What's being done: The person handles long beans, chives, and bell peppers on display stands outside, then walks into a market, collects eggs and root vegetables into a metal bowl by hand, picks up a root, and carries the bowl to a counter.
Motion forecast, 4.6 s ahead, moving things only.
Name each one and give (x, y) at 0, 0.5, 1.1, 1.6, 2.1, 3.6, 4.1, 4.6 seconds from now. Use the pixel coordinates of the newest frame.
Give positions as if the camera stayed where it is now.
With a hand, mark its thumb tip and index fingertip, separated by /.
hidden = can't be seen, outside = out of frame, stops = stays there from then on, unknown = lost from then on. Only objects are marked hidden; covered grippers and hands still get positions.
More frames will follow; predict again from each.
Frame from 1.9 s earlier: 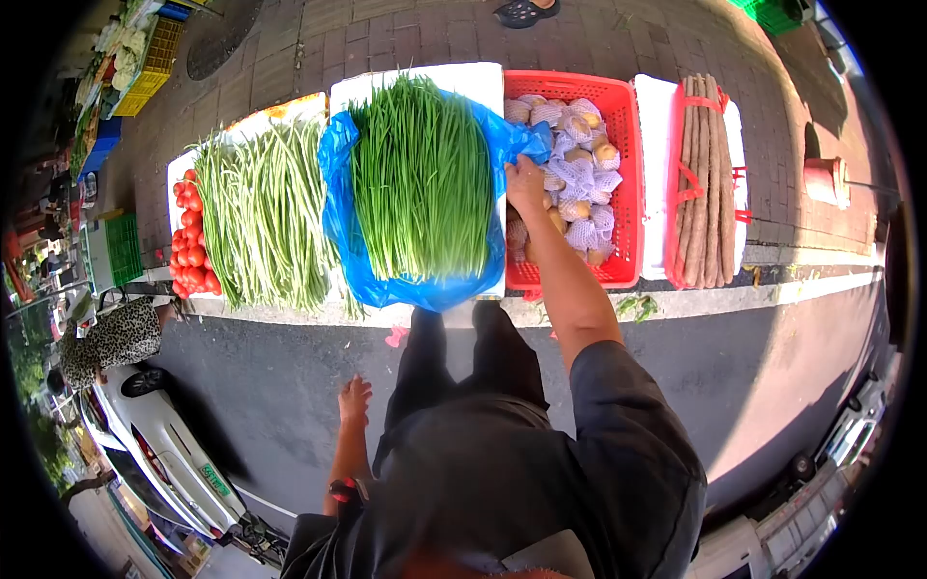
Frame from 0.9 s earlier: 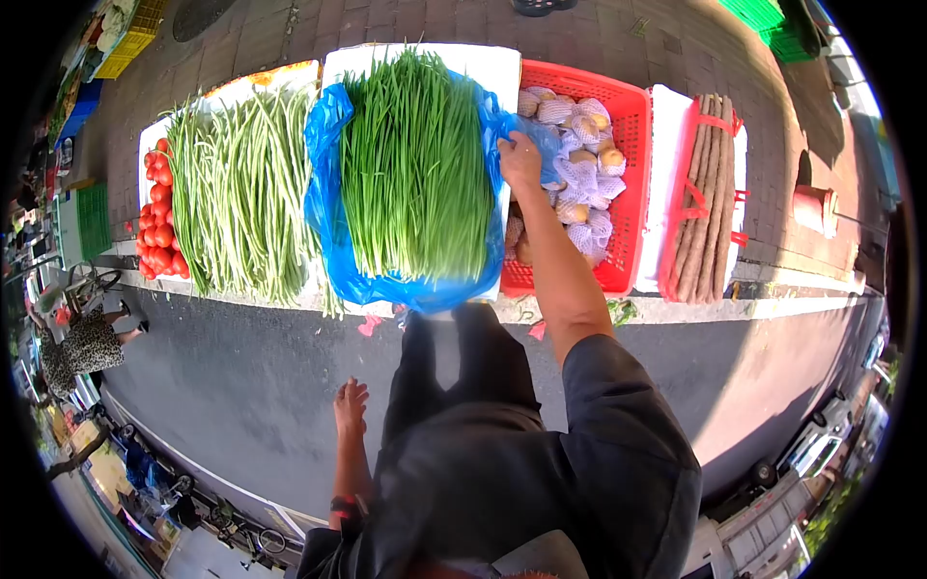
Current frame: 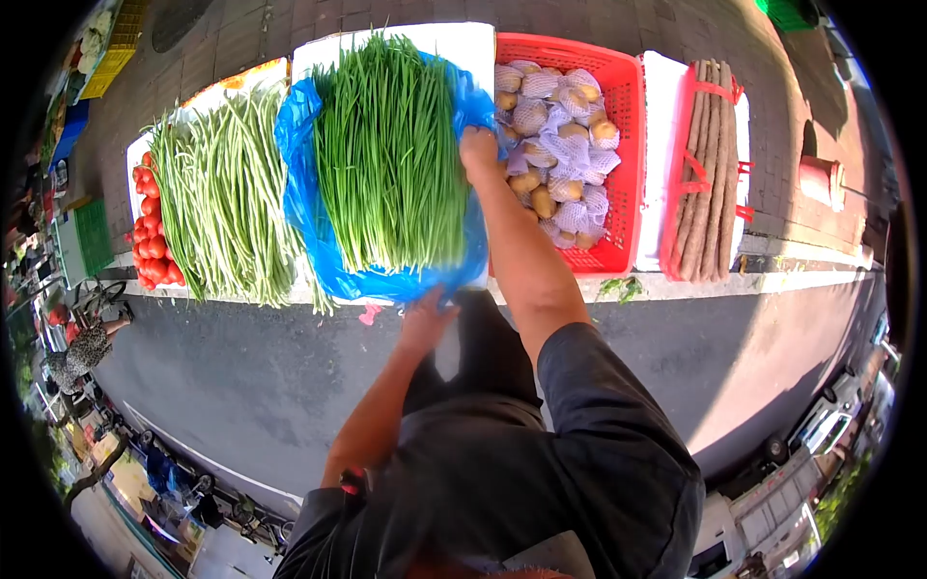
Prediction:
blue plastic bag: (394, 284) (393, 283) (391, 285) (396, 294) (342, 303) (237, 211) stops
bunch of pale green long beans: (232, 200) (232, 200) (232, 200) (232, 200) (232, 200) (265, 234) (275, 221) (267, 220)
left hand: (458, 311)/(442, 287) (458, 315)/(445, 285) (468, 312)/(460, 280) (386, 292)/(378, 281) (304, 250)/(296, 246) (294, 291)/(301, 290) (279, 257)/(275, 253) (292, 239)/(294, 244)
right hand: (469, 127)/(471, 130) (461, 119)/(458, 130) (476, 219)/(486, 216) (489, 228)/(493, 224) (479, 239)/(483, 222) (290, 264)/(292, 259) (302, 260)/(304, 260) (292, 252)/(297, 255)

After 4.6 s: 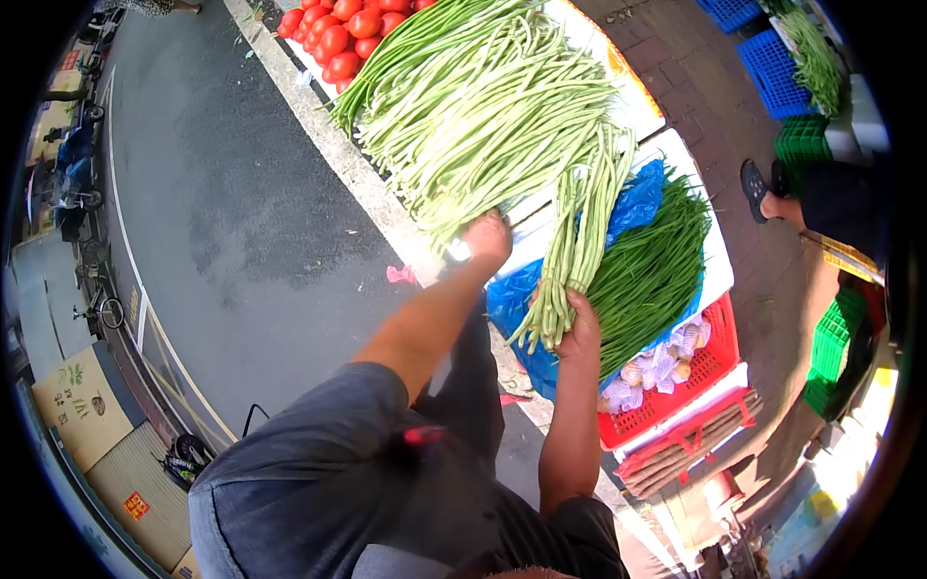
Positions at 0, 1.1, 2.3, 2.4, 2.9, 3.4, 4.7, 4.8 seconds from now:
bunch of pale green long beans: (579, 239) (665, 160) (522, 162) (522, 163) (512, 137) (499, 132) (426, 70) (426, 70)
bunch of green garlic scapes: (406, 46) (406, 46) (406, 46) (406, 46) (406, 46) (406, 46) (431, 32) (430, 29)
left hand: (505, 219)/(495, 219) (630, 201)/(627, 158) (479, 169)/(476, 147) (479, 167)/(476, 144) (447, 183)/(451, 162) (432, 160)/(429, 157) (367, 89)/(354, 78) (365, 87)/(355, 78)
right hand: (570, 290)/(548, 278) (616, 231)/(653, 195) (496, 230)/(503, 217) (497, 231)/(504, 220) (463, 205)/(484, 198) (496, 205)/(507, 218) (424, 125)/(426, 134) (425, 125)/(425, 133)

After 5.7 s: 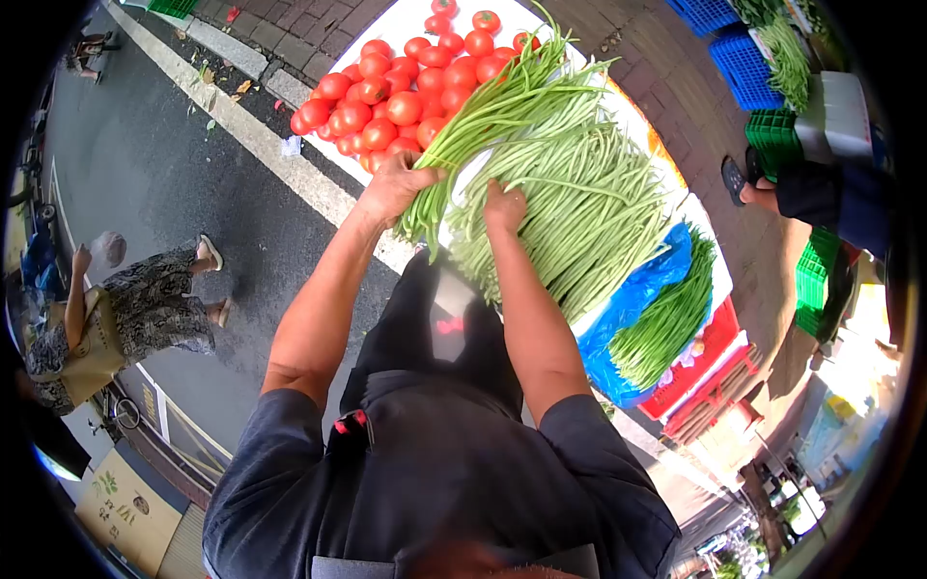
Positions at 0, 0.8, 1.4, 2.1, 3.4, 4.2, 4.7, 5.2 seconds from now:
bunch of pale green long beans: (568, 214) (564, 200) (600, 202) (598, 226) (594, 250) (581, 232) stops
bunch of green garlic scapes: (478, 127) (500, 136) (495, 158) stops
left hand: (446, 172)/(439, 171) (454, 211)/(441, 194) (489, 212)/(485, 199) (520, 247)/(515, 239) (551, 300)/(537, 274) (538, 274)/(534, 258) (533, 273)/(532, 248) (541, 280)/(549, 263)
right hand: (491, 180)/(503, 182) (617, 213)/(595, 209) (697, 302)/(671, 273) (578, 290)/(580, 280) (622, 335)/(627, 323) (549, 273)/(555, 270) (543, 265)/(550, 264) (546, 280)/(550, 278)

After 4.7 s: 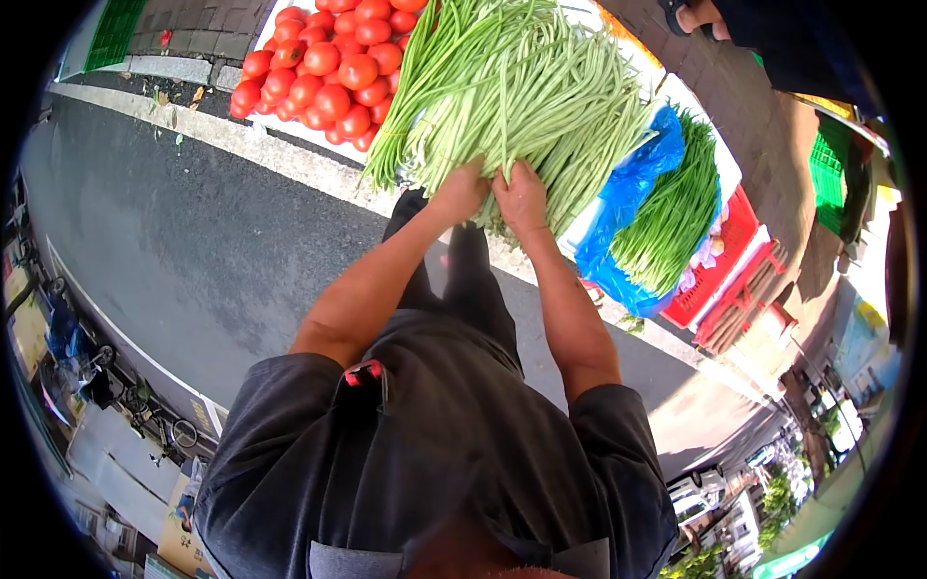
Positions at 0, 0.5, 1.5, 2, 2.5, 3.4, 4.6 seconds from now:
bunch of pale green long beans: (524, 123) (526, 124) (523, 124) (519, 122) (535, 120) (531, 123) (544, 122)
left hand: (488, 181)/(483, 155) (498, 186)/(501, 166) (499, 177)/(497, 177) (498, 177)/(492, 176) (502, 178)/(494, 177) (507, 188)/(502, 185) (514, 191)/(506, 184)
right hand: (499, 170)/(507, 168) (504, 185)/(511, 183) (575, 118)/(577, 120) (569, 122)/(569, 123) (556, 136)/(551, 137) (549, 154)/(559, 152) (550, 174)/(553, 176)

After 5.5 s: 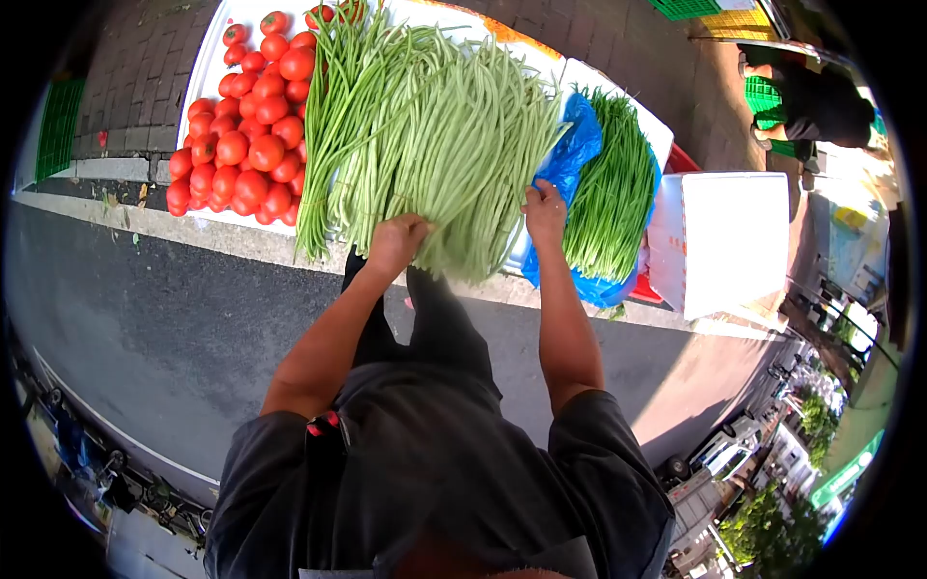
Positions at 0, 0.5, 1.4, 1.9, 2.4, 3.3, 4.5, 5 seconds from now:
bunch of pale green long beans: (452, 152) (452, 159) (430, 165) (430, 164) (433, 161) (437, 159) stops
left hand: (430, 225)/(422, 226) (427, 223)/(418, 225) (429, 227)/(416, 228) (429, 222)/(417, 219) (421, 225)/(415, 218) (378, 205)/(359, 199) (415, 189)/(409, 187) (425, 209)/(405, 202)
right hand: (528, 188)/(535, 185) (547, 153)/(549, 158) (459, 201)/(452, 194) (456, 208)/(444, 205) (439, 211)/(431, 203) (475, 209)/(490, 184) (460, 208)/(463, 192) (462, 223)/(472, 204)

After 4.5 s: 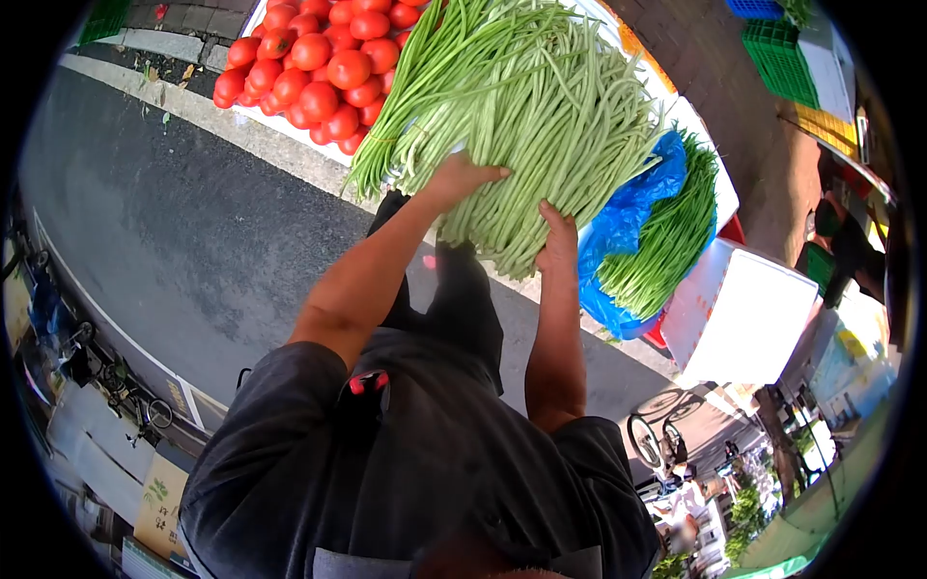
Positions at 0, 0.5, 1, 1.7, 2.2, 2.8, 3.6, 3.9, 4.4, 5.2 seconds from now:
bunch of pale green long beans: (539, 145) (537, 142) (539, 138) (538, 138) (516, 98) (557, 114) (566, 145) (555, 152) (561, 135) (552, 115)
bunch of green garlic scapes: (410, 90) (410, 90) (410, 90) (410, 90) (410, 90) (410, 90) (410, 90) (410, 90) (410, 90) (445, 52)
left hand: (509, 171)/(495, 161) (501, 189)/(479, 172) (433, 139)/(421, 128) (452, 134)/(421, 119) (492, 101)/(477, 109) (503, 166)/(500, 166) (503, 147)/(486, 117) (513, 135)/(485, 107) (520, 151)/(486, 108) (422, 128)/(415, 110)
right hand: (541, 204)/(546, 187) (536, 219)/(549, 202) (542, 222)/(564, 209) (429, 154)/(453, 157) (472, 149)/(476, 147) (499, 191)/(514, 188) (609, 209)/(612, 209) (613, 177)/(615, 189) (602, 180)/(610, 179) (482, 154)/(485, 147)

